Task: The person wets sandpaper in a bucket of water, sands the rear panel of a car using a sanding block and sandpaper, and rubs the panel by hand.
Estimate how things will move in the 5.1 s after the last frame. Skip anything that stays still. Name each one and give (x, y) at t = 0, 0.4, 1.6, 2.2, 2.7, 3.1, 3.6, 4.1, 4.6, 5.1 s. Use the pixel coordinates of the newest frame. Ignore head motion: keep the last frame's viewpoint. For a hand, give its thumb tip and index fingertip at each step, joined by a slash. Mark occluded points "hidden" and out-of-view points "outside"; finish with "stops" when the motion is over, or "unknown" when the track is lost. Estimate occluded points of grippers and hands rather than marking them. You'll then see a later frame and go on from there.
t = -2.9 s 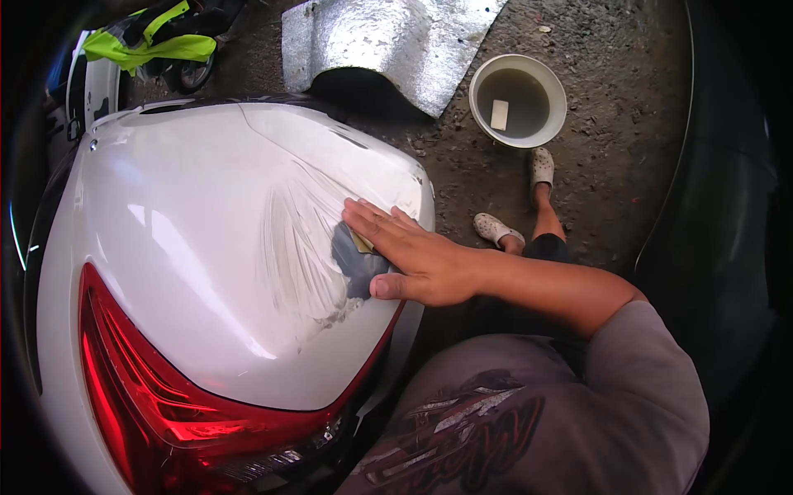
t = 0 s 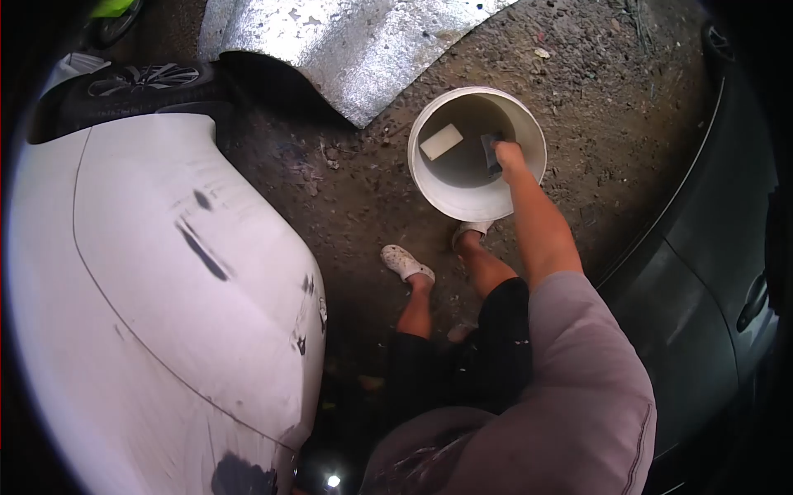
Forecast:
sanding block wrapped in dark sandpaper: hidden (451, 183) hidden (615, 416) (496, 418) (345, 481) outside outside outside outside

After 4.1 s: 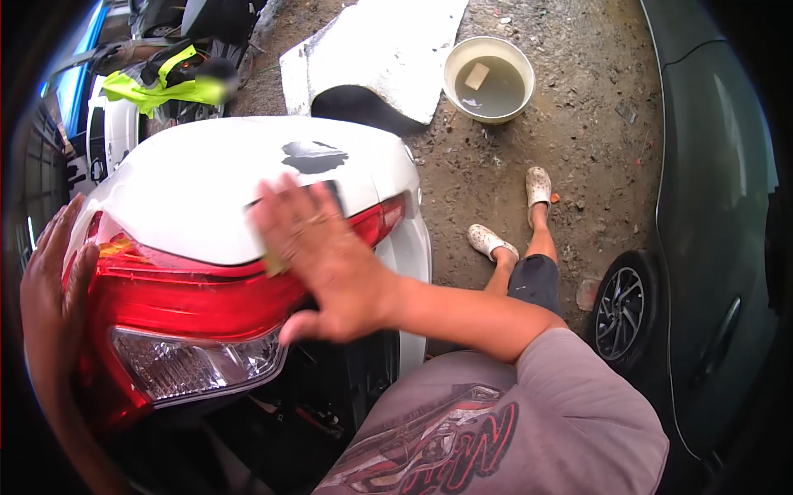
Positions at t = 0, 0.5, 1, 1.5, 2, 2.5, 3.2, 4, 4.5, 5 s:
sanding block wrapped in dark sandpaper: (295, 225) (332, 196) (339, 188) (357, 176) (364, 176) (317, 210) (328, 154) (295, 206) (332, 144) (287, 212)
left hand: (85, 245)/(71, 201) (95, 254)/(80, 208) (102, 259)/(91, 208) (109, 265)/(95, 218) (107, 268)/(94, 220) (107, 264)/(95, 216) (114, 265)/(99, 215) stops
right hand: (289, 326)/(276, 197) (301, 286)/(309, 168) (310, 265)/(336, 165) (331, 231)/(355, 158) (330, 227)/(361, 156) (283, 287)/(309, 169) (283, 237)/(315, 147) (260, 290)/(275, 167) (285, 217)/(313, 137) (262, 311)/(263, 187)

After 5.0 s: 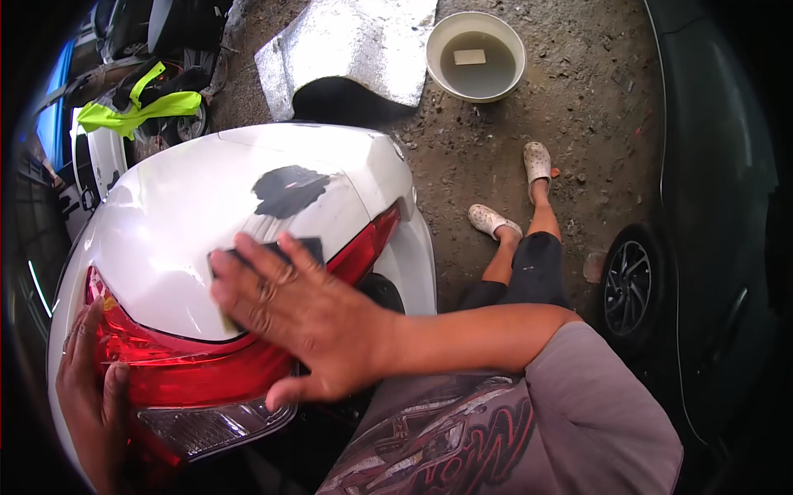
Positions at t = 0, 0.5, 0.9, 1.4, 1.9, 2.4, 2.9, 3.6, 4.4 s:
sanding block wrapped in dark sandpaper: (269, 277) (326, 192) (287, 271) (301, 178) (327, 204) (313, 184) (238, 253) (267, 227) (310, 190)
right hand: (267, 381)/(238, 255) (287, 286)/(303, 180) (286, 371)/(265, 243) (276, 263)/(290, 165) (310, 245)/(317, 165) (284, 270)/(294, 166) (249, 357)/(235, 215) (272, 333)/(258, 202) (291, 250)/(296, 169)

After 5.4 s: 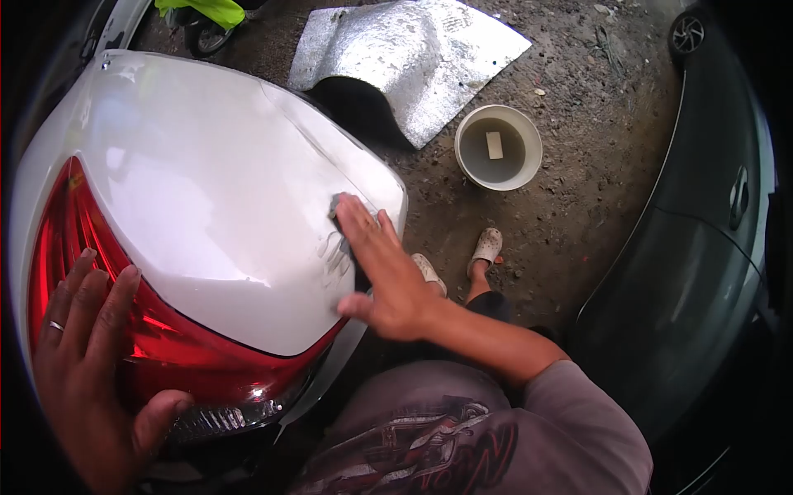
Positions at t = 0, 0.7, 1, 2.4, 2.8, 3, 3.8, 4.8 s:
sanding block wrapped in dark sandpaper: (354, 245) (335, 258) (342, 227) (354, 192) (311, 149) (312, 147) (386, 257) (387, 279)
left hand: (186, 395)/(111, 273) (189, 399)/(110, 279) (190, 399)/(118, 275) (183, 392)/(115, 272) (177, 382)/(146, 273) (178, 382)/(154, 275) (191, 394)/(116, 269) (216, 415)/(147, 298)
right hand: (333, 308)/(342, 205) (343, 302)/(320, 207) (339, 251)/(333, 187) (350, 226)/(347, 177) (304, 160)/(304, 135) (308, 157)/(303, 135) (369, 299)/(369, 222) (357, 312)/(392, 240)

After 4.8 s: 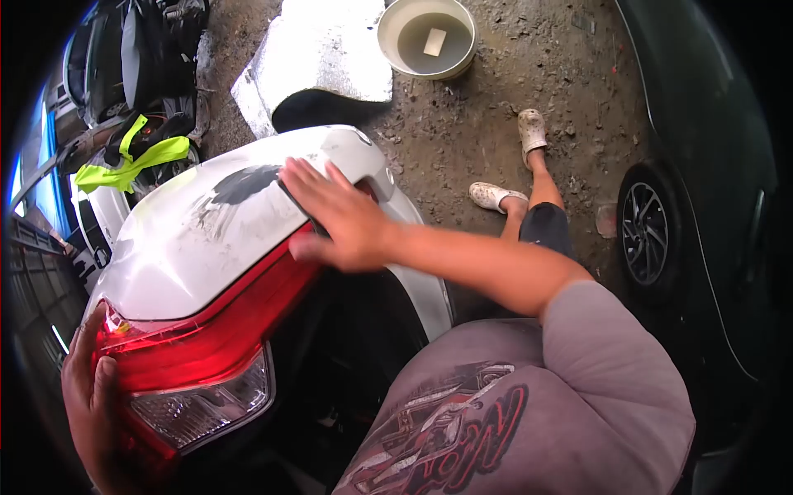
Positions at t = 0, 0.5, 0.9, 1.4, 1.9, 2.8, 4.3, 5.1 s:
sanding block wrapped in dark sandpaper: (307, 202) (216, 295) (194, 295) (177, 295) (203, 264) (218, 218) (286, 177) (168, 218)
left hand: (108, 358)/(102, 312) (111, 358)/(101, 314) (111, 361)/(100, 319) (111, 361)/(97, 320) (111, 360)/(94, 318) (113, 357)/(91, 316) (119, 403)/(87, 373) (182, 235)/(188, 221)
right hand: (292, 254)/(288, 166) (264, 387)/(206, 271) (252, 379)/(182, 276) (249, 373)/(162, 287) (262, 344)/(184, 262) (223, 299)/(194, 204) (272, 183)/(279, 150) (118, 205)/(159, 213)

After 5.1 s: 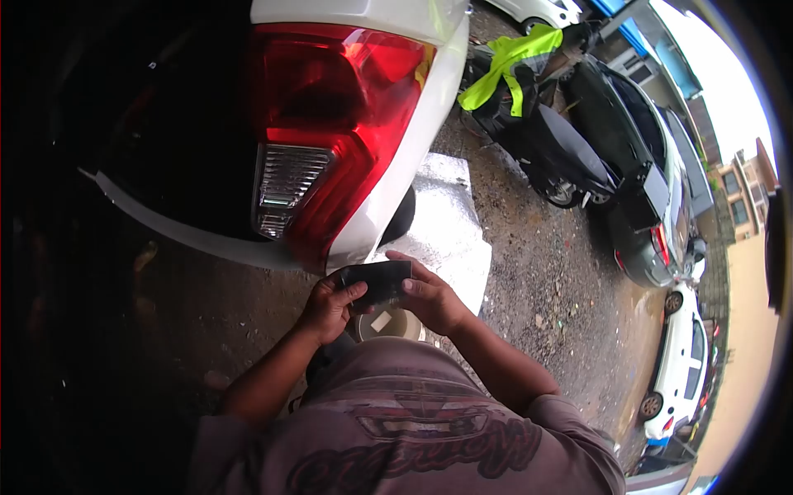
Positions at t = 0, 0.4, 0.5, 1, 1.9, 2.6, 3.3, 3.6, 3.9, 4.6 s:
sanding block wrapped in dark sandpaper: (377, 281) (421, 237) (438, 195) (382, 215) (360, 241) (364, 248) (375, 242) (378, 225) (380, 211) (369, 222)
left hand: (365, 285)/(369, 274) (345, 304)/(337, 294) (307, 288)/(296, 272) (376, 66)/(374, 6) (374, 62)/(353, 2) (359, 47)/outside (386, 67)/(373, 5) (376, 67)/(368, 7) (359, 51)/outside (382, 74)/(376, 13)
right hand: (401, 284)/(388, 259) (432, 240)/(414, 221) (448, 212)/(436, 184) (348, 254)/(369, 207) (338, 270)/(352, 231) (342, 282)/(361, 235) (344, 265)/(372, 224) (359, 238)/(373, 213) (363, 236)/(376, 201) (340, 258)/(360, 222)

